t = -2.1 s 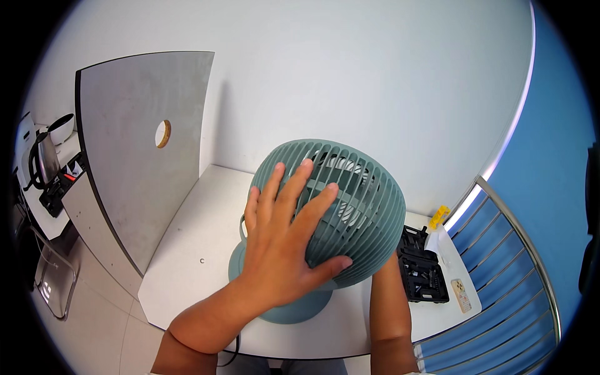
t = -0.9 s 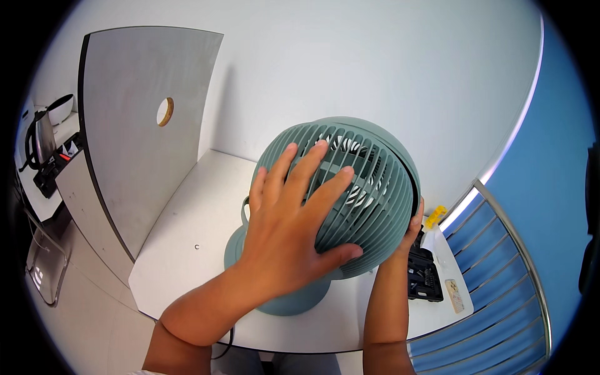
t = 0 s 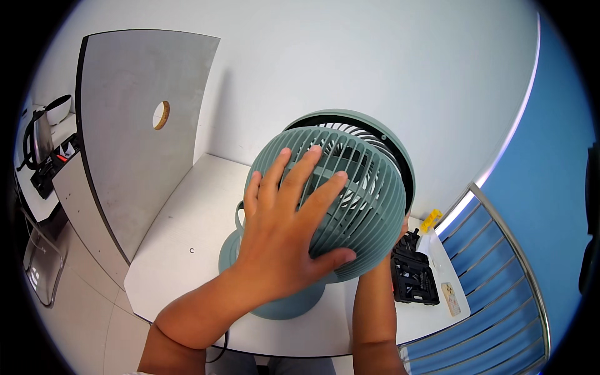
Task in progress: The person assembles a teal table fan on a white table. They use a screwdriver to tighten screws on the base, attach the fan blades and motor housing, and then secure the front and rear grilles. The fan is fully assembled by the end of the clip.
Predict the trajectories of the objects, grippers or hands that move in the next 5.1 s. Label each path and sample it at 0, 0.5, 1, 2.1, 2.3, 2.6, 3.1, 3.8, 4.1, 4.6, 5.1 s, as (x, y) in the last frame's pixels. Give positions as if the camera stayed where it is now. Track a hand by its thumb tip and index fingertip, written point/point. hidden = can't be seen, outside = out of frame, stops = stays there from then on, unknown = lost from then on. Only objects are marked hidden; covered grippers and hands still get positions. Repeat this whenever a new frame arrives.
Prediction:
teal table fan: (311, 220) (310, 221) (308, 218) (313, 222) (313, 221) (314, 222) (312, 221) (313, 219) (316, 219) (319, 221) (325, 230)
teal front fan grille: (356, 139) (359, 136) (345, 137) (333, 127) (334, 125) (326, 147) (322, 146) (331, 138) (344, 131) (359, 139) (365, 139)
left hand: (341, 253)/(343, 179) (346, 251)/(341, 176) (249, 131)/(272, 124) (264, 139)/(284, 131) (267, 139)/(287, 132) (266, 138)/(287, 132) (264, 135)/(284, 131) (257, 135)/(277, 131) (252, 141)/(268, 135) (291, 94)/(297, 79) (334, 125)/(337, 112)
right hand: (406, 216)/(395, 192) (396, 209)/(390, 190) (390, 208)/(381, 189) (411, 214)/(394, 191) (425, 207)/(408, 184) (438, 204)/(417, 184) (424, 208)/(397, 186) (418, 198)/(403, 181) (408, 206)/(397, 178) (390, 191)/(381, 168) (353, 229)/(356, 220)

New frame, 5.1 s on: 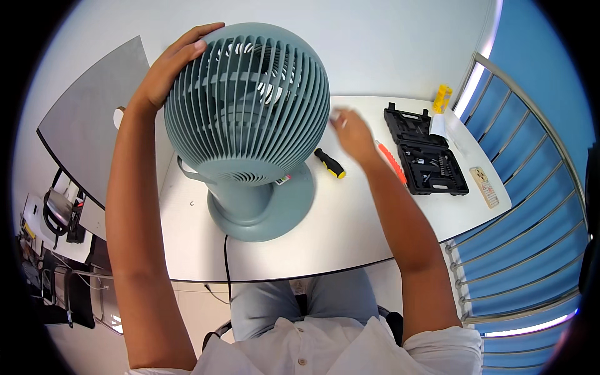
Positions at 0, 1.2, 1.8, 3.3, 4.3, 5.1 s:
teal table fan: (249, 133) (247, 134) (244, 133) (234, 143) (234, 141) (239, 142)
black and yellow screwdriver: (327, 161) (440, 184) (382, 137) outside outside outside
small black magnetic ring: hidden hidden hidden (204, 41) (187, 45) (197, 46)
left hand: (201, 44)/(220, 30) (201, 35)/(212, 29) (190, 44)/(213, 32) (214, 44)/(226, 37) (212, 44)/(229, 36) (216, 44)/(232, 39)
right hand: (325, 124)/(329, 114) (463, 176)/(465, 174) (379, 131)/(390, 124) (399, 4)/(380, 8) outside outside

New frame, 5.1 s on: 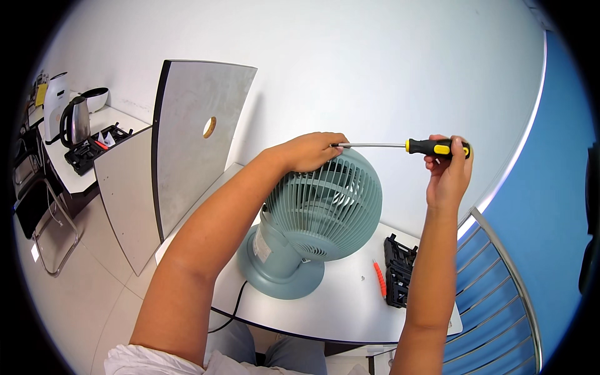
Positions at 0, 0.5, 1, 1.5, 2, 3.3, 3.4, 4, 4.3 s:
black and yellow screwdriver: (422, 146) (418, 122) (420, 141) (421, 123) (420, 130) (390, 280) (405, 279) (390, 278) (389, 266)
small silver screw: hidden hidden hidden hidden hidden (373, 168) (399, 157) (361, 172) (390, 165)
small black magnetic ring: (335, 145) (333, 143) (336, 144) (340, 147) (340, 143) (379, 182) (405, 173) (378, 189) (397, 179)
left hand: (339, 149)/(344, 149) (341, 146)/(345, 147) (342, 147)/(345, 147) (346, 148)/(346, 148) (345, 154)/(345, 137) (354, 154)/(346, 142) stops
right hand: (457, 136)/(452, 136) (442, 105)/(445, 96) (443, 143)/(444, 134) (445, 124)/(443, 111) (443, 135)/(442, 121) (398, 308)/(396, 287) (401, 309)/(410, 290) (387, 303)/(408, 288) (381, 302)/(393, 276)

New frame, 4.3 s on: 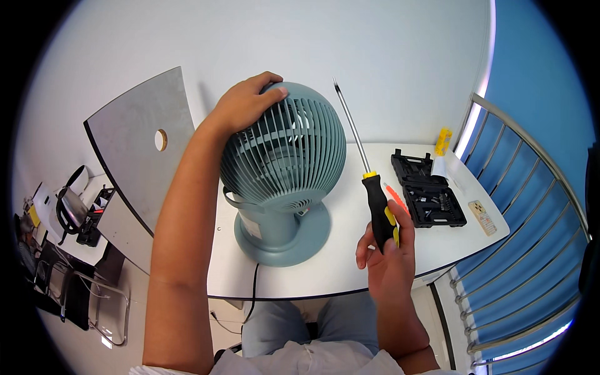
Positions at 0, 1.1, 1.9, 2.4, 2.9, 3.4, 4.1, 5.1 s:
black and yellow screwdriver: (376, 191) (339, 202) (331, 198) (327, 194) (328, 197) (325, 201) (318, 200) (319, 199)
small silver screw: (335, 81) (298, 109) (300, 108) hidden hidden hidden hidden hidden
small black magnetic ring: (337, 89) (301, 116) (303, 115) hidden hidden hidden hidden hidden
right hand: (381, 239)/(387, 201) (339, 254)/(355, 213) (322, 249)/(345, 205) (320, 246)/(343, 204) (314, 253)/(335, 208) (341, 239)/(326, 211) (340, 218)/(303, 216) (339, 212)/(303, 212)

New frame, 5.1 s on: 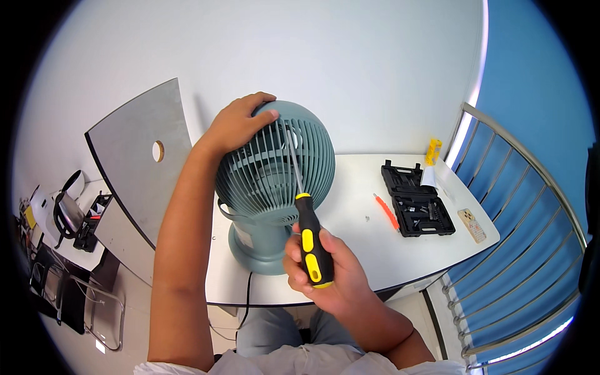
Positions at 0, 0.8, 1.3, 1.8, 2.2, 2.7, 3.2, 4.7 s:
black and yellow screwdriver: (307, 216) (324, 212) (319, 213) (315, 214) (320, 214) (315, 216) (321, 217) (352, 170)
right hand: (325, 228)/(292, 227) (345, 219)/(308, 216) (341, 249)/(331, 216) (307, 251)/(333, 235) (311, 258)/(345, 232) (300, 261)/(316, 229) (308, 261)/(330, 228) (376, 192)/(364, 185)

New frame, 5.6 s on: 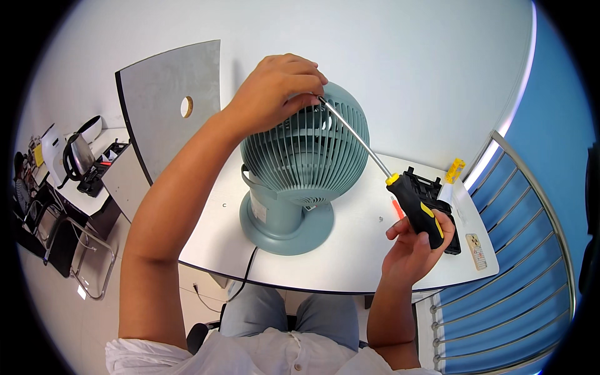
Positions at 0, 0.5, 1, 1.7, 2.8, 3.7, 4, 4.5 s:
teal table fan: (300, 165) (300, 165) (300, 165) (300, 163) (288, 160) stops
black and yellow screwdriver: (403, 192) (403, 202) (405, 218) (421, 224) (391, 201) (378, 194) stops
small silver screw: hidden hidden hidden (356, 128) (351, 110) hidden hidden hidden
small black magnetic ring: (321, 99) (321, 108) (318, 127) (357, 168) stops
left hand: (307, 101)/(314, 95) (312, 105)/(314, 102) (307, 123)/(321, 117) (316, 101)/(319, 79) (307, 93)/(301, 77) stops
right hand: (424, 231)/(436, 209) (420, 241)/(437, 219) (423, 260)/(441, 233) (437, 254)/(441, 235) (399, 245)/(420, 223) (363, 236)/(411, 212) stops

